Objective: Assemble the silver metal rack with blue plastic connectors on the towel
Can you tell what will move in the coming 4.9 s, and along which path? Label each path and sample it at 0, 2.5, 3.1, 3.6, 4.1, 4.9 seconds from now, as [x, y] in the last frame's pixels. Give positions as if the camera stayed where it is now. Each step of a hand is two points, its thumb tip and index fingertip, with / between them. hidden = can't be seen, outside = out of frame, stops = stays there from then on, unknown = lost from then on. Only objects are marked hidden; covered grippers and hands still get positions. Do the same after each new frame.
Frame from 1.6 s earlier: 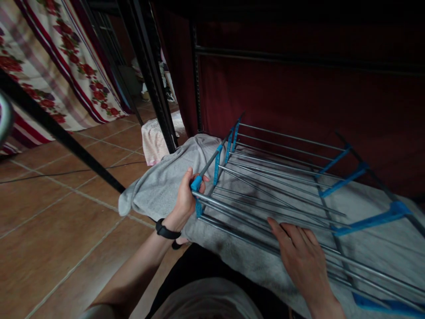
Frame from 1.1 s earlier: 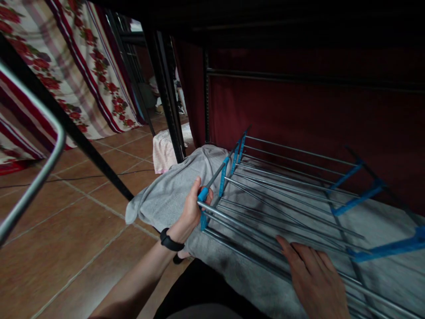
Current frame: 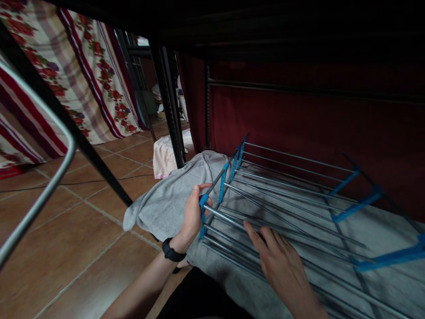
silver rack with blue connectors: [291, 214] [285, 212] [288, 214] [277, 207] [275, 206] [282, 204]
silver metal rod: [292, 255] [302, 255] stops
silver metal rod: [259, 275] [281, 281] [280, 279] [273, 275] [279, 282] [279, 271]
left hand: [198, 185]/[212, 186] [196, 213]/[203, 218] [201, 242]/[204, 232] [227, 276]/[242, 275] [272, 290]/[289, 287] [283, 284]/[288, 281]
right hand: [269, 248]/[246, 224] outside/[285, 299] [283, 299]/[271, 277] outside outside outside

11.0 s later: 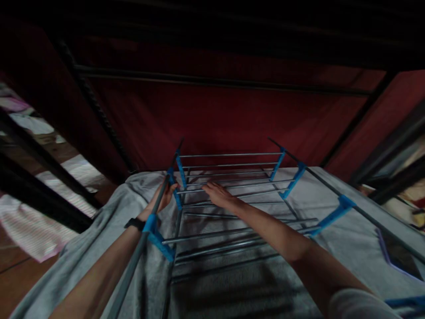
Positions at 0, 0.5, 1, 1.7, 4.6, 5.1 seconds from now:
silver metal rod: [236, 185] [231, 186] [233, 184] [233, 183] [249, 184] [249, 184]
silver metal rod: [232, 217] [232, 217] [232, 217] [232, 217] [224, 212] [230, 202]
right hand: [210, 193]/[203, 193] [204, 194]/[197, 193] [203, 192]/[197, 193] [203, 191]/[197, 191] [223, 216]/[219, 214] [235, 204]/[231, 202]

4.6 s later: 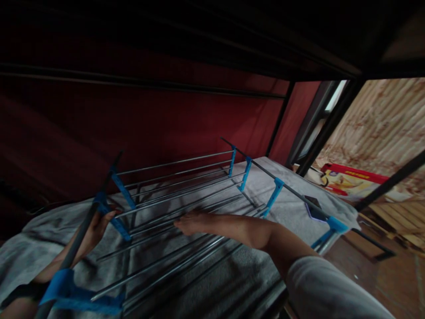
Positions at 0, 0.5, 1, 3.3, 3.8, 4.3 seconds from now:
silver rack with blue connectors: [203, 232] [207, 230] [203, 226] hidden [208, 225] [207, 224]
silver metal rod: [183, 226] [181, 214] [182, 194] [188, 189] [194, 179] [194, 180]
left hand: [118, 212]/[118, 210] [119, 212]/[112, 217] [100, 205]/[103, 199] unknown
right hand: [183, 230]/[179, 230] [189, 214]/[186, 214] [189, 193]/[184, 189] [188, 191]/[182, 191] [185, 186]/[176, 183] [185, 185]/[177, 183]

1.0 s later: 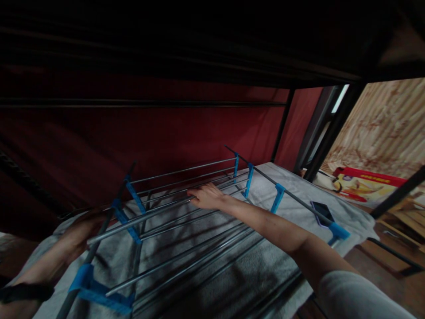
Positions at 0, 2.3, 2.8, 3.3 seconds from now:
silver metal rod: [186, 200] [192, 196] [198, 186] [197, 187]
right hand: [193, 199]/[188, 196] [192, 198]/[187, 198] [190, 193]/[182, 190] [190, 192]/[182, 190]

